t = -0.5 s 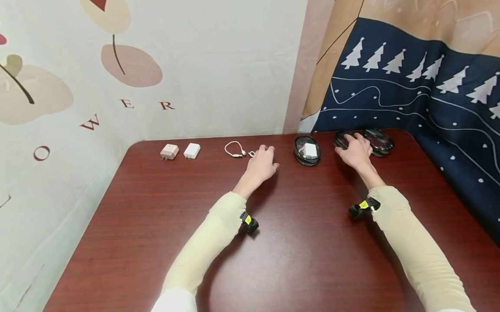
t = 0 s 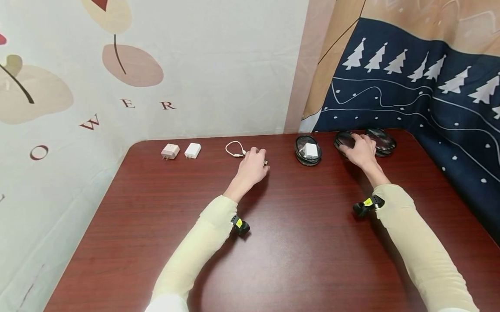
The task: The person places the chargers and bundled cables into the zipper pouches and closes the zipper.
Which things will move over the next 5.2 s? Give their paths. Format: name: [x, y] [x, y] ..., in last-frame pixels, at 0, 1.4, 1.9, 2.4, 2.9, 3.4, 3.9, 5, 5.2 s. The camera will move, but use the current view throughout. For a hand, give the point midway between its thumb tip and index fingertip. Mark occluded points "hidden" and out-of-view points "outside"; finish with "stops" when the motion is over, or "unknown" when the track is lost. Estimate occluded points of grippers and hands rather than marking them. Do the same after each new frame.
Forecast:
clear zipper pouch with black trim: [346, 142] [349, 145] [349, 144] [348, 145] [344, 147] [340, 147] [333, 148] [300, 156] [297, 160]
bundled white cable: hidden hidden [253, 160] [253, 162] [253, 165] [256, 165] [262, 163] [280, 159] [282, 158]
left hand: [260, 160] [245, 157] [246, 158] [245, 164] [246, 167] [250, 164] [254, 162] [273, 158] [275, 157]
right hand: [342, 140] [348, 140] [351, 138] [350, 136] [349, 136] [344, 136] [337, 133] [301, 144] [295, 145]

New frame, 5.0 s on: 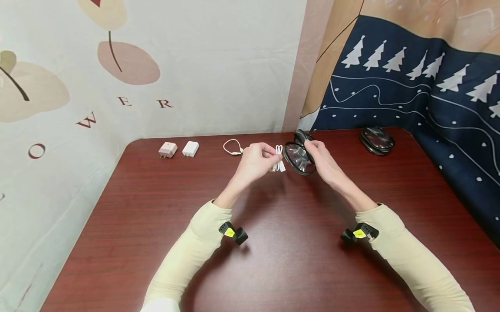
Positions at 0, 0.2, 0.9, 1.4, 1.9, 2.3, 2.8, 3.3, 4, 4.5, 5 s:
clear zipper pouch with black trim: [299, 155] [296, 159] [285, 162] [284, 162] [283, 162] [285, 161] [287, 161] [288, 158] [291, 159] [293, 159] [295, 161]
bundled white cable: [279, 158] [281, 157] [281, 160] [279, 163] [280, 163] [283, 162] [285, 161] [289, 160] [293, 160] [296, 161] [298, 163]
left hand: [272, 156] [274, 155] [273, 155] [270, 164] [273, 162] [275, 156] [275, 153] [265, 146] [236, 145] [214, 143] [195, 143]
right hand: [300, 142] [294, 144] [280, 147] [282, 145] [282, 145] [285, 143] [287, 145] [291, 145] [297, 143] [299, 144] [301, 146]

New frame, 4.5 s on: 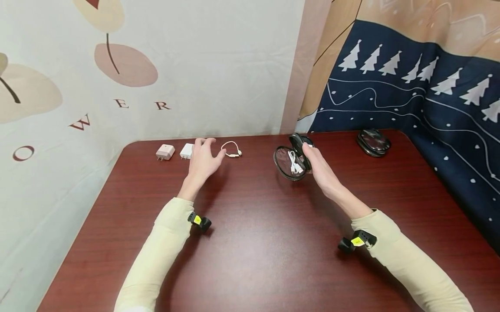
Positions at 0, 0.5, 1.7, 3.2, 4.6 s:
bundled white cable: [295, 163] [296, 165] [298, 167] [292, 164] [283, 167]
white charger: [187, 151] [187, 151] [189, 152] [222, 149] [265, 159]
left hand: [212, 145] [193, 145] [183, 151] [218, 149] [259, 160]
right hand: [297, 146] [299, 148] [301, 149] [295, 146] [284, 150]

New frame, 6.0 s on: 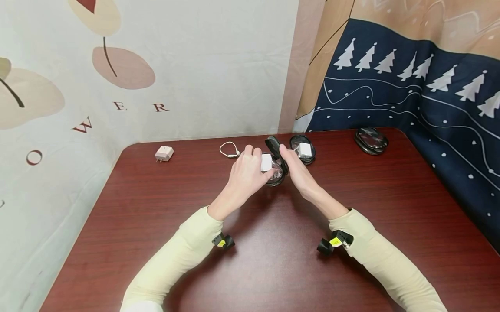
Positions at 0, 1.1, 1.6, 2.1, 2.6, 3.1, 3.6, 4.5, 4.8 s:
clear zipper pouch with black trim: [276, 166] [276, 167] [274, 167] [272, 168] [275, 163] [273, 163] [271, 164] [267, 165] [265, 164]
left hand: [260, 166] [264, 166] [248, 152] [255, 158] [259, 155] [260, 160] [263, 165] [260, 165] [257, 162]
right hand: [272, 150] [274, 147] [276, 146] [272, 152] [269, 158] [265, 162] [263, 166] [273, 160] [277, 159]

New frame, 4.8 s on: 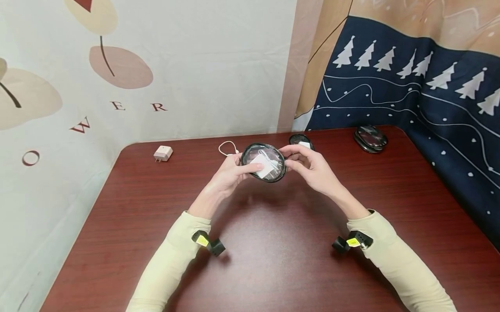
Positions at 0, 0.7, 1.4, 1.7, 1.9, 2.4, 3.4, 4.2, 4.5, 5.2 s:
clear zipper pouch with black trim: [263, 163] [265, 165] [264, 160] [262, 157] [261, 155] [262, 153] [261, 171] [263, 175] [262, 171] [256, 160]
white charger: [262, 166] [263, 168] [262, 162] [260, 158] [259, 157] [259, 156] [265, 172] [268, 174] [267, 170] [259, 156]
left hand: [255, 161] [256, 164] [254, 159] [252, 156] [251, 154] [251, 152] [260, 169] [261, 169] [259, 165] [250, 151]
right hand: [276, 158] [282, 160] [285, 167] [281, 172] [277, 176] [268, 179] [276, 161] [278, 167] [280, 169] [274, 180]

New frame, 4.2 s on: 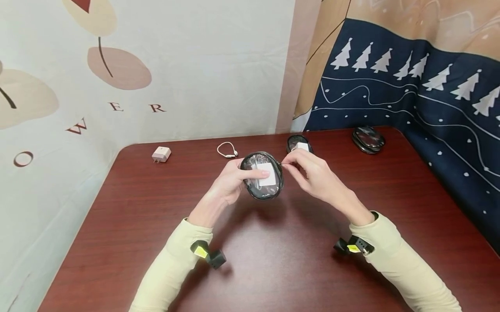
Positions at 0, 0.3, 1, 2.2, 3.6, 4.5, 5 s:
clear zipper pouch with black trim: [262, 175] [261, 172] [254, 160] [260, 174] [269, 156] [301, 144] [309, 136]
white charger: [266, 174] [265, 170] [258, 156] [259, 170] [267, 157] [297, 145] [307, 137]
left hand: [260, 169] [257, 166] [249, 151] [253, 169] [260, 152] [281, 148] [292, 142]
right hand: [277, 167] [279, 169] [272, 180] [282, 165] [276, 160] [310, 145] [321, 133]

